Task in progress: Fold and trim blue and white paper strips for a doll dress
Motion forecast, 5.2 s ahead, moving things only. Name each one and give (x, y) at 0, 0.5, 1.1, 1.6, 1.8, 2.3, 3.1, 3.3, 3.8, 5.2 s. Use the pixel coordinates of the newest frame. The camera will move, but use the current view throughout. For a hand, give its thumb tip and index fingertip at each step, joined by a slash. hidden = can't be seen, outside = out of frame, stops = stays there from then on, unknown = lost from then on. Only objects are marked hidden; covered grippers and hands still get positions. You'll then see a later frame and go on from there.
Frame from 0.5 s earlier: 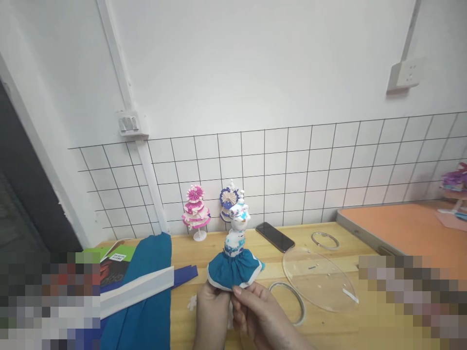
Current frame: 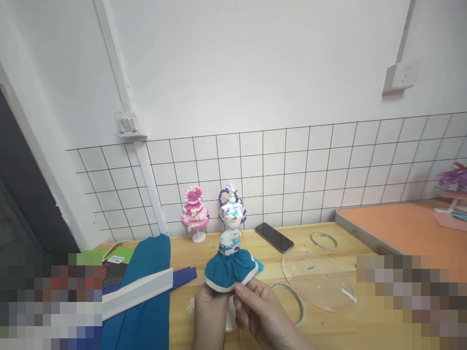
left hand: (238, 280)/(233, 278) (236, 276)/(228, 271) (238, 279)/(228, 266) (234, 277)/(228, 268) (233, 277)/(227, 262) (234, 278)/(225, 262) (231, 277)/(226, 269) (229, 278)/(225, 270) (230, 281)/(228, 276) (218, 256)/(222, 253)
right hand: (237, 281)/(238, 301) (237, 281)/(241, 301) (243, 277)/(241, 288) (245, 272)/(244, 286) (245, 272)/(243, 284) (244, 273)/(244, 289) (247, 270)/(248, 286) (245, 273)/(250, 292) (245, 274)/(251, 292) (246, 275)/(245, 294)

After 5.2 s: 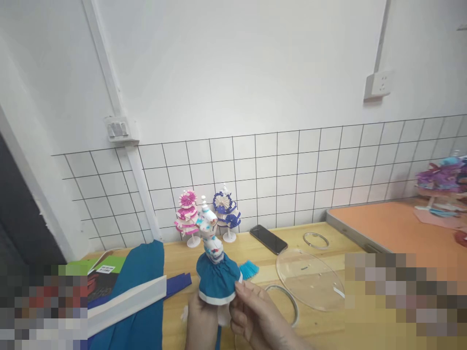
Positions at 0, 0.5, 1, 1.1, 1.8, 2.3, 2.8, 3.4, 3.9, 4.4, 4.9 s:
doll mannequin with teal skirt: (216, 261) (215, 261) (213, 259) (213, 258) (222, 261) (232, 264) (241, 268) (238, 267) (226, 259) (224, 259) (246, 270)
left hand: (212, 261)/(216, 258) (227, 256)/(226, 253) (220, 273)/(219, 261) (222, 281)/(219, 267) (229, 287)/(225, 275) (237, 295)/(239, 309) (244, 303)/(243, 322) (242, 293)/(248, 305) (235, 282)/(236, 287) (235, 286)/(238, 292) (238, 292)/(243, 279)
right hand: (239, 279)/(239, 299) (237, 281)/(240, 303) (237, 280)/(243, 302) (238, 278)/(242, 301) (240, 273)/(246, 297) (244, 274)/(254, 237) (247, 269)/(253, 235) (253, 251)/(250, 235) (247, 286)/(235, 283) (255, 275)/(249, 260) (260, 253)/(258, 239)

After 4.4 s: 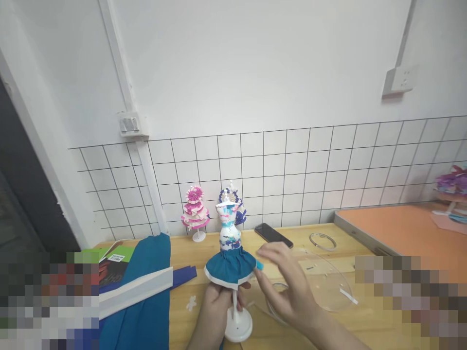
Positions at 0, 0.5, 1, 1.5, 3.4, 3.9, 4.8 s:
doll mannequin with teal skirt: (231, 254) (253, 264) (258, 260) (258, 260) (215, 256) stops
left hand: (241, 280)/(243, 286) (244, 286)/(248, 274) (243, 281)/(244, 260) (246, 278)/(232, 260) unknown
right hand: (262, 270)/(257, 255) (268, 249)/(265, 235) (269, 244)/(264, 238) (267, 242)/(263, 240) (209, 244)/(208, 236) (218, 249)/(218, 233) unknown

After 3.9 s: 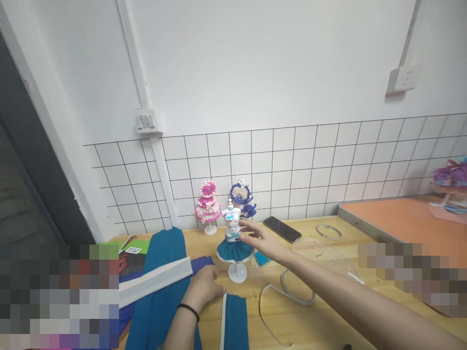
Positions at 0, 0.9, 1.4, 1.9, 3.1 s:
left hand: (222, 292)/(218, 278) (224, 263)/(224, 296) (254, 312)/(254, 320) (214, 306)/(214, 316) (161, 308)/(157, 305)

